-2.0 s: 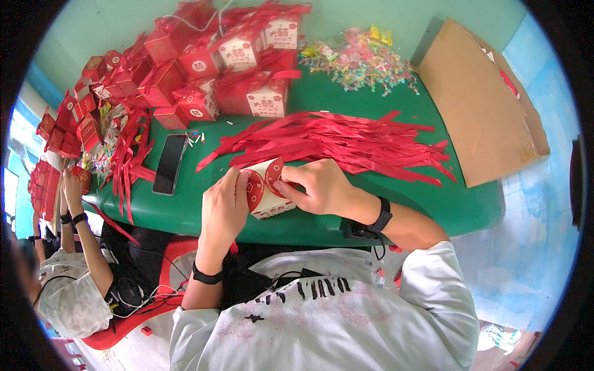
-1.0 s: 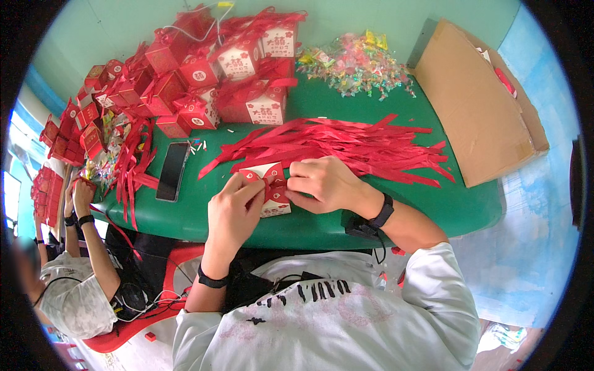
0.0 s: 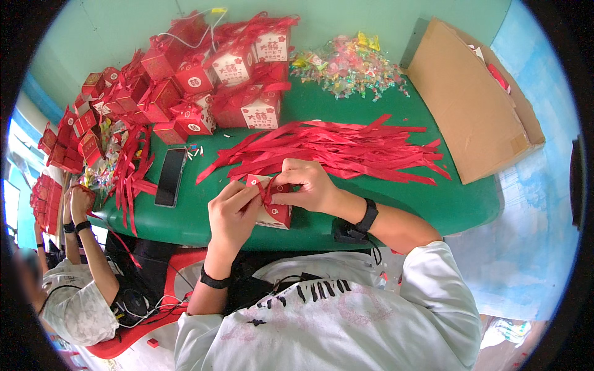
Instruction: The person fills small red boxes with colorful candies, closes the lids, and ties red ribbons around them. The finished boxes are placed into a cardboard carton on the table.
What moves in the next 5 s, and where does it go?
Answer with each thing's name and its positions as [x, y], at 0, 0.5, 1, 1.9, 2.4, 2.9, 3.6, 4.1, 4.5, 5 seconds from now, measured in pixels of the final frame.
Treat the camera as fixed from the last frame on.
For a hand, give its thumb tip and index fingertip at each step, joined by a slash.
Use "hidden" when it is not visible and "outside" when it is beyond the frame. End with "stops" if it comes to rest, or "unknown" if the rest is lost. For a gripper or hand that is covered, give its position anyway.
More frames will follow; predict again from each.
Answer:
red and white gift box: [270, 201] [268, 199] [267, 200] [268, 199] [269, 195] [273, 194] [282, 194] stops
red ribbon: [267, 191] [265, 190] [265, 190] [260, 191] [263, 186] [266, 180] [274, 182] [276, 181] [277, 182] [278, 188]
left hand: [256, 196]/[257, 190] [255, 195]/[259, 190] [258, 193]/[259, 189] [246, 203]/[245, 196] [242, 192]/[240, 184] [243, 188]/[247, 185] [245, 195]/[247, 190] [245, 194]/[246, 189] [250, 197]/[247, 191] [250, 206]/[249, 201]
right hand: [273, 201]/[273, 185] [268, 199]/[272, 186] [269, 196]/[272, 188] [286, 182]/[285, 177] [291, 173]/[294, 170] [295, 167]/[297, 161] [295, 161]/[291, 166] [295, 160]/[297, 164] [291, 165]/[299, 165] [295, 173]/[304, 169]

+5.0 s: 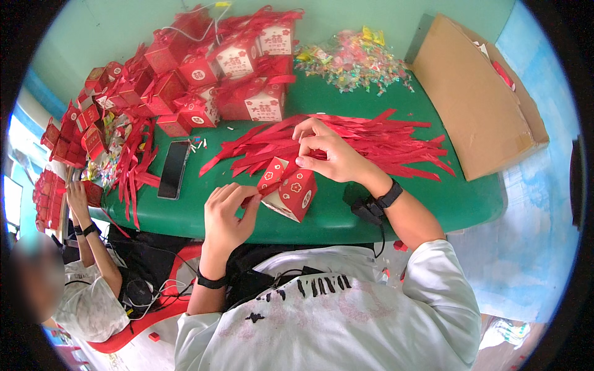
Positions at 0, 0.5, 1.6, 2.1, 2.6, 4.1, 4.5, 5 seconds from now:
red and white gift box: [287, 189] [287, 187] [289, 182] [289, 182] [288, 179] [289, 175] stops
red ribbon: [281, 181] [284, 183] [285, 177] [287, 177] [253, 175] [259, 172] [280, 161] [283, 163]
left hand: [253, 198]/[253, 194] [259, 205]/[260, 202] [243, 200]/[240, 198] [270, 200]/[274, 187] [146, 181]/[143, 178] [193, 198]/[193, 215] [203, 185]/[198, 201] [231, 184]/[225, 165]
right hand: [298, 165]/[308, 161] [299, 165]/[310, 161] [304, 154]/[311, 153] [300, 177]/[308, 159] [298, 180]/[287, 147] [305, 136]/[302, 127] [337, 156]/[350, 166] [362, 160]/[373, 144]

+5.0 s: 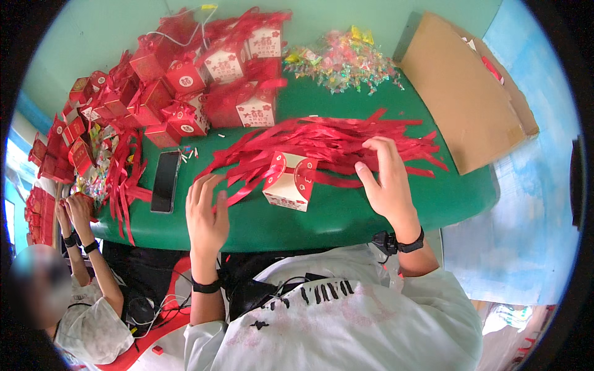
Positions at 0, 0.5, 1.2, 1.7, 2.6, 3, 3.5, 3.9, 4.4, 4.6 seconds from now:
red and white gift box: [290, 181] [292, 178] [288, 189] [283, 190] [291, 194] [288, 189] stops
red ribbon: [278, 170] [290, 175] [286, 182] [283, 187] [294, 179] [287, 179] stops
left hand: [227, 194]/[219, 175] [279, 188]/[271, 170] [272, 185]/[263, 191] [253, 193]/[244, 201] [279, 194]/[283, 183] [277, 186]/[281, 177] [275, 187]/[277, 183] [273, 185]/[274, 180] [263, 181]/[261, 176] [267, 179]/[267, 177]
right hand: [359, 163]/[369, 145] [304, 186]/[313, 169] [305, 179]/[313, 180] [304, 182]/[320, 192] [305, 174]/[308, 168] [291, 188]/[292, 178] [296, 187]/[294, 179] [303, 178]/[302, 170] [306, 169]/[306, 164] [307, 168]/[304, 166]

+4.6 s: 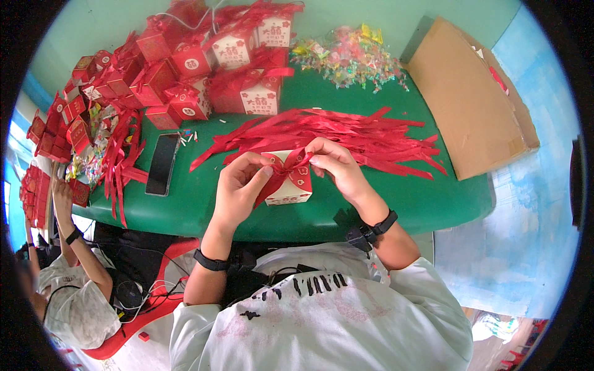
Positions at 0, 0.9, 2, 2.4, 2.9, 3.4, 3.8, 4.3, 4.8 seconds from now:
red and white gift box: [287, 177] [280, 182] [288, 183] [287, 183] [285, 182] [281, 179] [313, 58] [271, 44] [268, 46]
red ribbon: [284, 170] [279, 173] [287, 174] [285, 174] [286, 174] [282, 172] [321, 22] [274, 26] [273, 27]
left hand: [268, 167]/[268, 165] [254, 170]/[256, 168] [260, 177]/[259, 173] [263, 179]/[261, 174] [258, 181]/[255, 181] [232, 189]/[231, 179] [233, 191]/[232, 185] [232, 193]/[231, 188] [229, 193]/[229, 189]
right hand: [309, 159]/[306, 157] [310, 174]/[312, 169] [320, 158]/[312, 161] [306, 159]/[309, 166] [313, 164]/[316, 169] [299, 206]/[308, 152] [338, 71]/[348, 26] [279, 50]/[293, 19] [304, 40]/[308, 32]

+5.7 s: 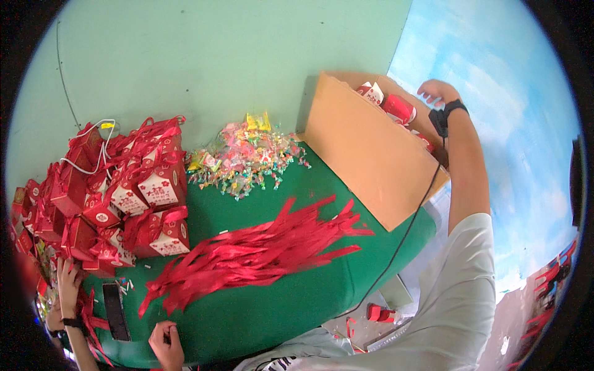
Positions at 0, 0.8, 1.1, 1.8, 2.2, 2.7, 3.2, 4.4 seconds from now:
red gift box with rounded flaps: [399, 109] [393, 104] [423, 91] [427, 132] [434, 125] [331, 87] [210, 308] [206, 324]
left hand: [172, 326]/[172, 325] [174, 328]/[174, 326] [175, 327]/[175, 326] [174, 325]/[174, 325] [177, 327]/[176, 326] [182, 328]/[179, 324] [204, 353]/[195, 339] [221, 347]/[183, 322]
right hand: [421, 92]/[422, 94] [396, 110]/[393, 110] [429, 76]/[430, 72] [411, 126]/[415, 128] [431, 125]/[438, 122] [364, 114]/[374, 60] [250, 316]/[218, 275] [244, 332]/[212, 294]

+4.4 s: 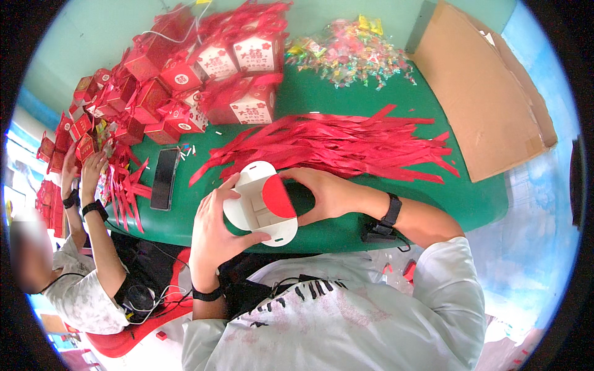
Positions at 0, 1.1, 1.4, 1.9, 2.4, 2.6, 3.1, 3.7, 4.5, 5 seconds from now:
green wrapped candy: hidden hidden hidden hidden hidden hidden hidden hidden [345, 74] [306, 67]
left hand: [266, 236]/[236, 196] [265, 227]/[236, 180] [270, 231]/[241, 175] [273, 230]/[249, 179] stops
right hand: [298, 226]/[278, 174] [290, 211]/[285, 198] [288, 197]/[296, 190] [312, 132]/[316, 130] [360, 87]/[380, 70] [361, 85]/[366, 75] [339, 87]/[336, 63] [343, 85]/[340, 70] [347, 83]/[341, 67] [316, 82]/[305, 56]

